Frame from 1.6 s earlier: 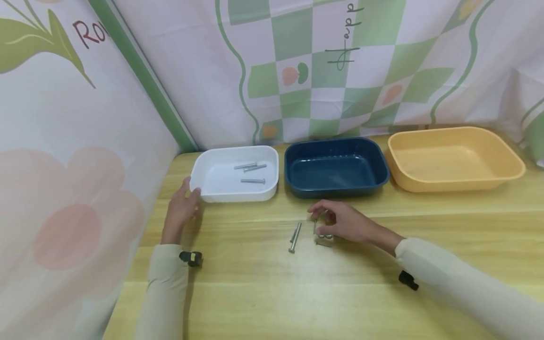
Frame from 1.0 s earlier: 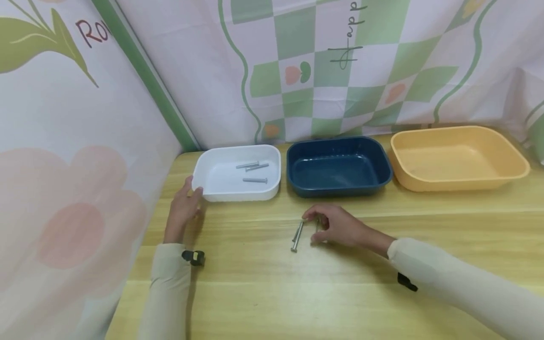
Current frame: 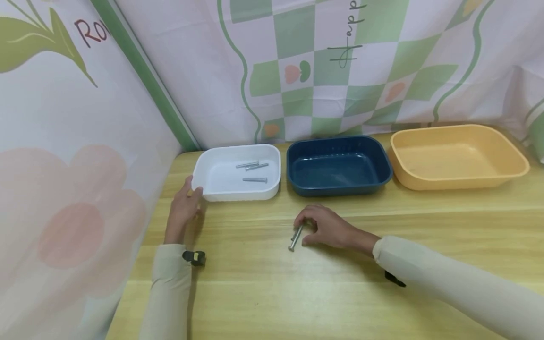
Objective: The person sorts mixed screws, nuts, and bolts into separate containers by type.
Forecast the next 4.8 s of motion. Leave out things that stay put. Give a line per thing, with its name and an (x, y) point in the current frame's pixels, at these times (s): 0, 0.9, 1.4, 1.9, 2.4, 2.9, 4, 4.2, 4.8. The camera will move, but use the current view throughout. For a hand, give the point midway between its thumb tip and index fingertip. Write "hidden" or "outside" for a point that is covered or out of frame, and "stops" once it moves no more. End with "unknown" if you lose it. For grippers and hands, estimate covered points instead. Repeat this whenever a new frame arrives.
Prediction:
large silver bolt: (296, 237) (301, 241) (301, 241) (300, 234) (292, 224) (285, 218) (268, 203) (262, 199) (254, 189)
right hand: (310, 235) (312, 240) (312, 242) (311, 236) (305, 224) (298, 218) (282, 203) (277, 198) (270, 188)

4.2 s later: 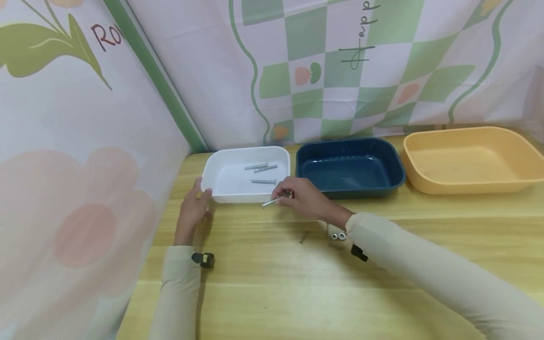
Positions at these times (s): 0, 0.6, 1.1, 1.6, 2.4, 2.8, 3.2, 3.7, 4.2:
large silver bolt: (272, 201) (264, 192) (262, 186) (267, 187) (276, 189) stops
left hand: (216, 182) (216, 182) (218, 182) (217, 182) (212, 181) (216, 182) (225, 178) (248, 173) (274, 166)
right hand: (286, 201) (280, 190) (276, 186) (277, 186) (289, 185) (296, 190) (308, 191) (326, 197) (341, 199)

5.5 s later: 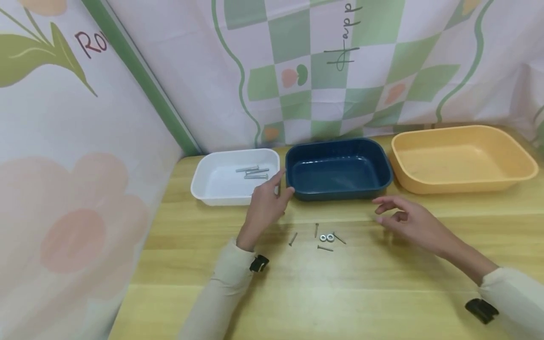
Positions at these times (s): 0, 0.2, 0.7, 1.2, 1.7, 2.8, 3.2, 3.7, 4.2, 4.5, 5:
small thin screw: (339, 238) (339, 238) (339, 238) (339, 238) (339, 238) (339, 234) (339, 231) (336, 229) (330, 219) (327, 207) (326, 193)
right hand: (386, 210) (385, 212) (377, 223) (371, 231) (359, 233) (353, 234) (352, 233) (348, 229) (342, 221) (339, 209) (338, 195)

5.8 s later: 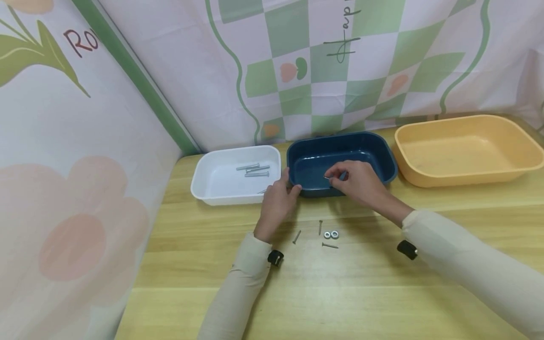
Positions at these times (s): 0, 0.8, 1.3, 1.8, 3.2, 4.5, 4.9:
right hand: (340, 179) (342, 179) (355, 181) (365, 187) (372, 224) (345, 244) (341, 245)

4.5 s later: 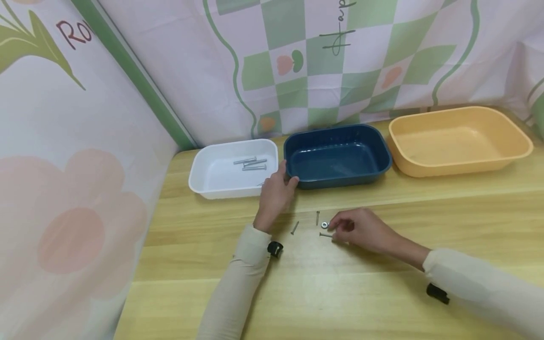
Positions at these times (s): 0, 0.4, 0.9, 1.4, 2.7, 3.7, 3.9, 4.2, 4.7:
small thin screw: (326, 235) (326, 235) (325, 238) (325, 238) (323, 224) (324, 185) (327, 178) (326, 171) (326, 168)
right hand: (342, 234) (338, 235) (336, 239) (337, 238) (334, 217) (337, 186) (337, 179) (337, 172) (338, 169)

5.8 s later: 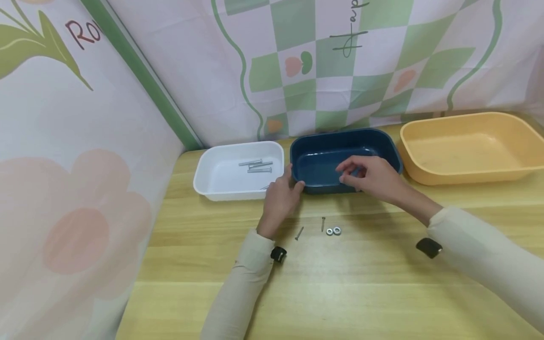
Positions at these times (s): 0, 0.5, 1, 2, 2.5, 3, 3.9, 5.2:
small thin screw: (323, 224) (323, 224) (323, 224) (323, 224) (323, 224) (323, 224) (321, 224) (319, 206)
right hand: (350, 176) (353, 189) (357, 201) (340, 215) (335, 219) (332, 220) (332, 223) (333, 205)

